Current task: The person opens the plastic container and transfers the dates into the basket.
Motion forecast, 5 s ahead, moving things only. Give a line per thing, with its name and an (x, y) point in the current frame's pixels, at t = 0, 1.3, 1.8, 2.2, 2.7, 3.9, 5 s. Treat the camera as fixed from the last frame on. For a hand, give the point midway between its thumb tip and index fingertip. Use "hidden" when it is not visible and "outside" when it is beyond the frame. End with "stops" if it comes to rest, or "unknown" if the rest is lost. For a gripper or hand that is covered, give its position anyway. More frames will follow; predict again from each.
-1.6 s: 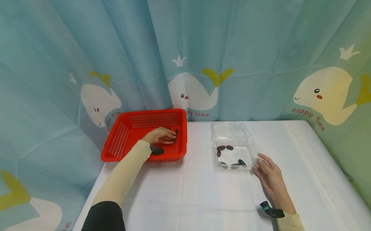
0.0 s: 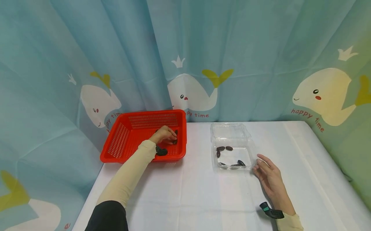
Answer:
dark brown date: (241, 163) (241, 163) (241, 163) (241, 163) (241, 163) (243, 162) (241, 144)
left hand: (176, 137) (198, 127) (216, 136) (230, 146) (239, 153) (243, 162) (241, 145)

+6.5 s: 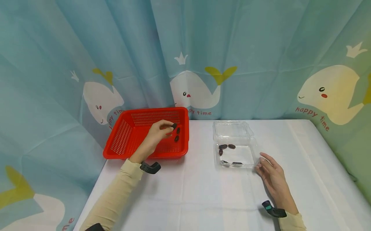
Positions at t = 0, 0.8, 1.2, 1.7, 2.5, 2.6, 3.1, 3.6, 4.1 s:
dark brown date: (174, 126) (160, 120) (156, 121) (154, 127) (154, 131) (154, 131) (154, 131) hidden hidden
left hand: (173, 127) (158, 121) (153, 121) (151, 126) (154, 131) (153, 131) (153, 132) (155, 129) (170, 123)

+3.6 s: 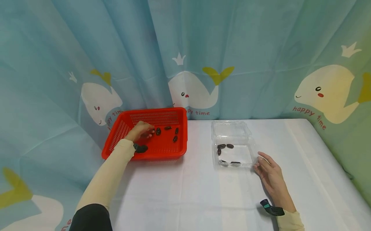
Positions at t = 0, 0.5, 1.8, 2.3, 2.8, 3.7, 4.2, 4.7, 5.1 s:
dark brown date: (235, 162) (235, 162) (235, 162) (235, 162) (235, 162) (236, 161) (237, 160) (235, 158) (230, 149)
left hand: (154, 129) (169, 123) (212, 140) (233, 149) (241, 157) (239, 164) (237, 164) (236, 161) (232, 152)

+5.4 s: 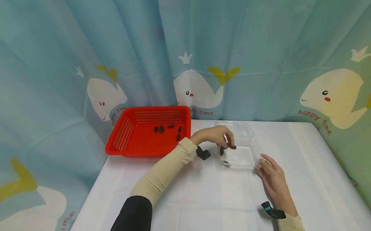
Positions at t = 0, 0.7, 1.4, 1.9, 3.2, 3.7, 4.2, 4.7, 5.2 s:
dark brown date: (227, 145) (208, 129) (184, 121) (174, 125) (171, 135) stops
left hand: (229, 147) (211, 128) (185, 119) (175, 121) (172, 132) (172, 132) (171, 126) (182, 123) (197, 128)

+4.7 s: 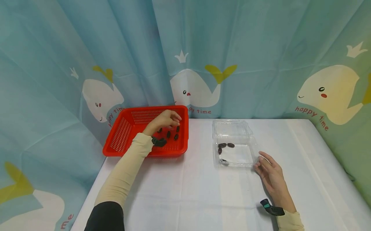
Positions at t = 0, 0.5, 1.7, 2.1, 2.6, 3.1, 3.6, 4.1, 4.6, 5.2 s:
dark brown date: (224, 160) (224, 160) (224, 160) (224, 160) (224, 160) (226, 159) (229, 157) (231, 155) (229, 143) (198, 133)
left hand: (180, 123) (195, 127) (233, 152) (233, 161) (229, 163) (227, 163) (227, 164) (236, 155) (230, 141) (196, 130)

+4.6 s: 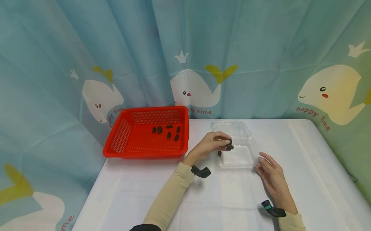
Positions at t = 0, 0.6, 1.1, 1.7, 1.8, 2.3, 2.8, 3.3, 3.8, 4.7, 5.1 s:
dark brown date: (230, 144) (198, 134) (176, 130) (162, 130) (160, 130) (160, 130) (162, 133) (161, 136) stops
left hand: (230, 142) (197, 130) (170, 136) (157, 135) (155, 133) (158, 127) (162, 130) (162, 133) (162, 134) (160, 134) (162, 128)

